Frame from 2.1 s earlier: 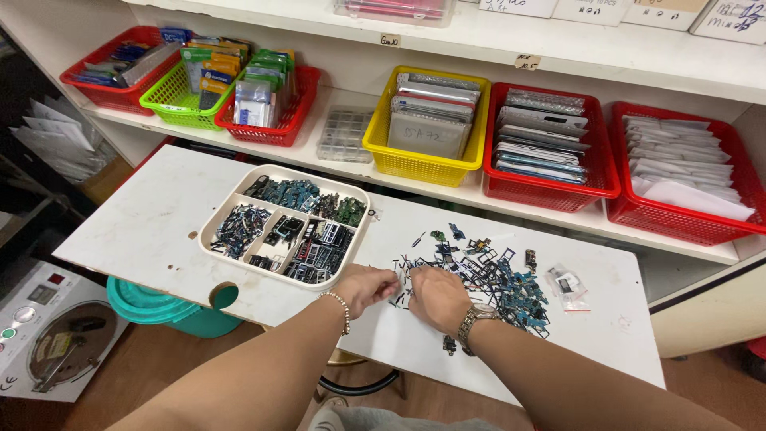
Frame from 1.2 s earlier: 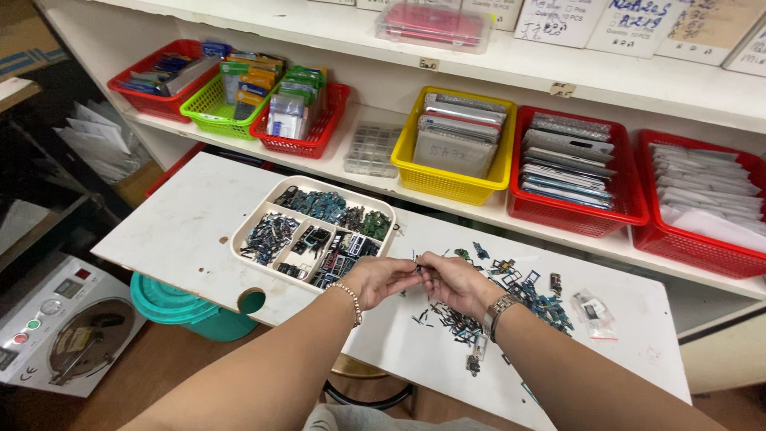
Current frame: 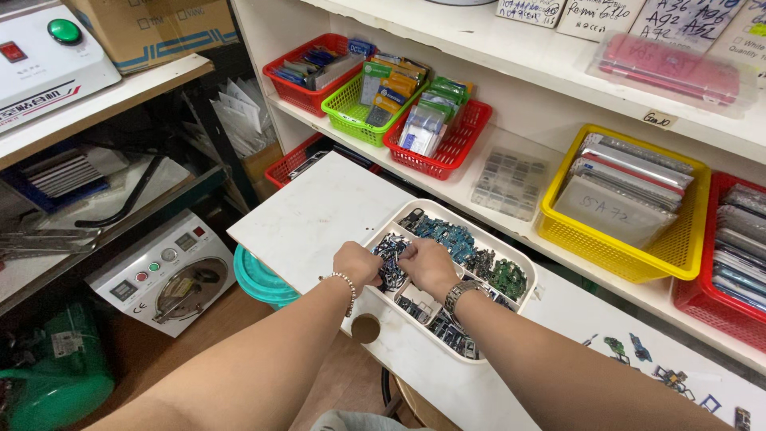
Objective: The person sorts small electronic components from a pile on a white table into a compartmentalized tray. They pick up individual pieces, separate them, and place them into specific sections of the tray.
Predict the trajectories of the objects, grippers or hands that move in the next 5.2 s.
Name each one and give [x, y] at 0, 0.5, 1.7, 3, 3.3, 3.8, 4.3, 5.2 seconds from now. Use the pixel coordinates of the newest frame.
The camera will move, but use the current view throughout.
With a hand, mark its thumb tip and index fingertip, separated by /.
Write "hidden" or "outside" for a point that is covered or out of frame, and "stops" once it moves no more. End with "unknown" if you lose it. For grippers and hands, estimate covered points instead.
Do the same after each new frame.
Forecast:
bunch of thin dark components: [396, 257] [437, 263] [446, 271] hidden hidden hidden hidden hidden
left hand: [379, 261]/[376, 268] [434, 258]/[435, 266] [440, 266]/[443, 276] [534, 312]/[534, 324] [569, 352]/[566, 357] [566, 377]/[570, 374] [572, 362]/[566, 363] [548, 340]/[544, 345]
right hand: [402, 264]/[405, 263] [446, 260]/[438, 259] [452, 270]/[455, 278] [556, 341]/[552, 335] [621, 380]/[618, 373] [627, 395]/[628, 389] [606, 388]/[610, 383] [569, 348]/[567, 344]

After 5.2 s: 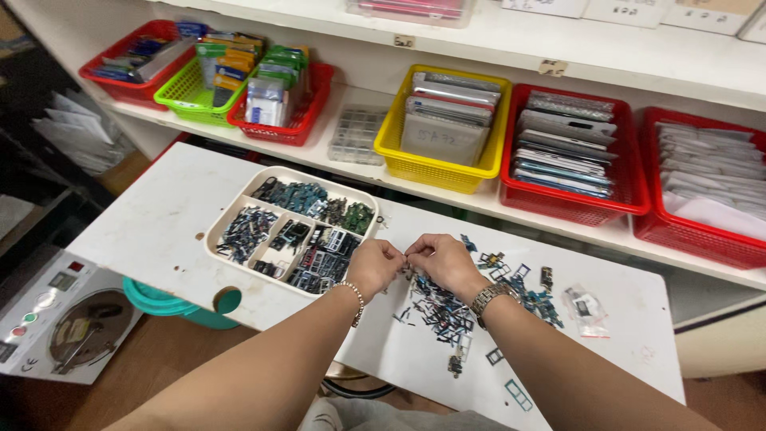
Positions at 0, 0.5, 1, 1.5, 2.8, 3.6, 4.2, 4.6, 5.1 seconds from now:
small silver component: [407, 262] [293, 256] [273, 253] [301, 244] hidden hidden hidden hidden hidden
small metal SIM tray: hidden hidden hidden hidden hidden hidden [444, 279] [385, 267] hidden
left hand: [401, 260]/[400, 265] [257, 260]/[271, 250] [255, 263]/[268, 254] [284, 241]/[295, 238] [432, 292]/[435, 289] [440, 296]/[440, 297] [439, 278]/[436, 279] [383, 268]/[382, 268] [296, 278]/[306, 264]
right hand: [412, 260]/[413, 257] [299, 255]/[301, 251] [276, 259]/[283, 258] [305, 243]/[311, 247] [458, 310]/[470, 284] [460, 324]/[470, 312] [463, 277]/[455, 276] [391, 259]/[390, 263] [326, 272]/[328, 272]

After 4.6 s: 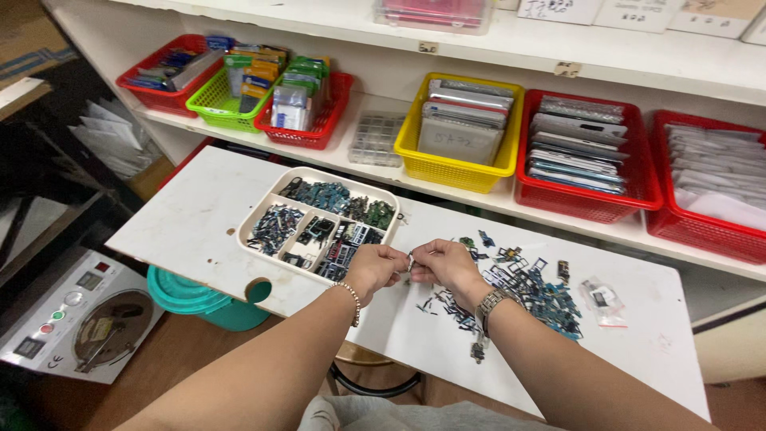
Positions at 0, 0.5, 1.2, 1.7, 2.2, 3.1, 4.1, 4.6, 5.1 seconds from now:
pale blue SIM tray: hidden hidden hidden hidden hidden hidden [424, 266] [367, 240] [357, 234]
left hand: [407, 263]/[406, 263] [324, 271]/[333, 258] [389, 259]/[395, 259] [462, 289]/[467, 283] [456, 298]/[454, 285] [488, 275]/[481, 273] [419, 260]/[424, 264] [365, 247]/[364, 243] [349, 251]/[343, 253]
right hand: [416, 253]/[415, 257] [354, 264]/[355, 265] [406, 254]/[412, 255] [493, 294]/[494, 287] [477, 299]/[491, 289] [516, 291]/[515, 293] [430, 263]/[426, 265] [372, 246]/[372, 248] [381, 243]/[382, 247]

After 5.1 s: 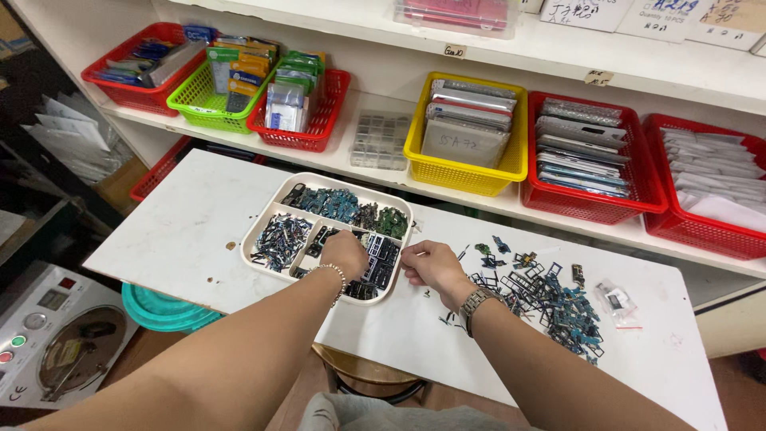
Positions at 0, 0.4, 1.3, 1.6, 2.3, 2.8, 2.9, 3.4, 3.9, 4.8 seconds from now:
left hand: [362, 262]/[356, 264] [368, 261]/[365, 258] [470, 309]/[460, 295] [470, 303]/[456, 285] [448, 301]/[441, 289] [444, 302]/[443, 296] [445, 305]/[442, 299] [450, 305]/[446, 295] [465, 276]/[459, 288] [342, 271]/[353, 267]
right hand: [403, 255]/[403, 259] [403, 257]/[402, 261] [499, 307]/[498, 299] [501, 314]/[501, 306] [482, 324]/[487, 299] [497, 305]/[497, 296] [486, 317]/[489, 307] [481, 304]/[485, 295] [480, 297]/[486, 291] [375, 258]/[375, 252]

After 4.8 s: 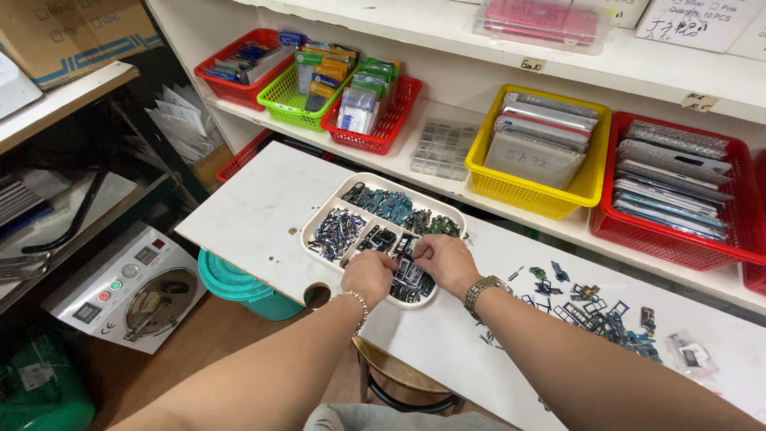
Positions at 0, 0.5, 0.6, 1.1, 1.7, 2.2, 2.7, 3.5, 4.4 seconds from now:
bunch of small black components: hidden hidden hidden hidden hidden [513, 308] [525, 303] [511, 306] [346, 228]
left hand: [384, 272]/[395, 270] [405, 266]/[408, 265] [420, 265]/[422, 264] [496, 335]/[498, 322] [494, 331]/[499, 320] [503, 299]/[513, 310] [504, 294]/[515, 300] [507, 299]/[503, 301] [345, 225]/[344, 227]
right hand: [417, 264]/[418, 258] [426, 256]/[430, 251] [443, 255]/[447, 252] [528, 339]/[536, 329] [526, 344]/[532, 333] [520, 312]/[525, 309] [548, 298]/[531, 306] [527, 314]/[517, 305] [351, 228]/[346, 224]

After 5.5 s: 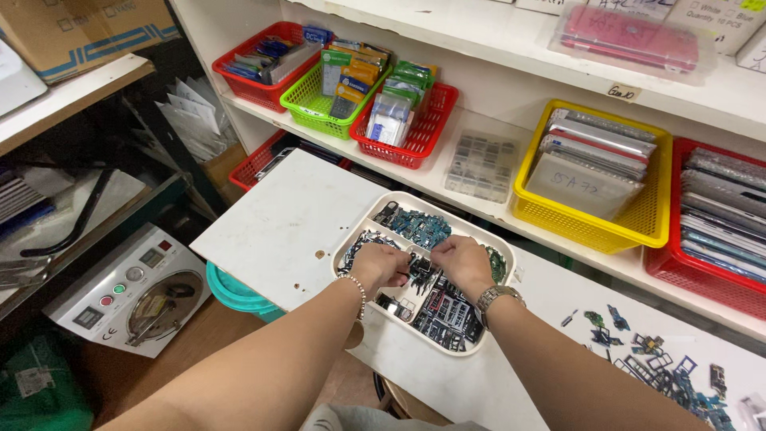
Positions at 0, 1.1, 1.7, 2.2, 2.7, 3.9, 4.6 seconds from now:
left hand: [409, 256]/[409, 261] [481, 267]/[480, 285] [586, 352]/[584, 354] [603, 364]/[598, 351] [601, 373]/[596, 356] [501, 292]/[498, 292] [415, 284]/[420, 285]
right hand: [433, 258]/[436, 257] [488, 270]/[485, 279] [646, 376]/[644, 370] [642, 385]/[651, 374] [637, 386]/[641, 381] [520, 293]/[516, 296] [431, 273]/[434, 271]

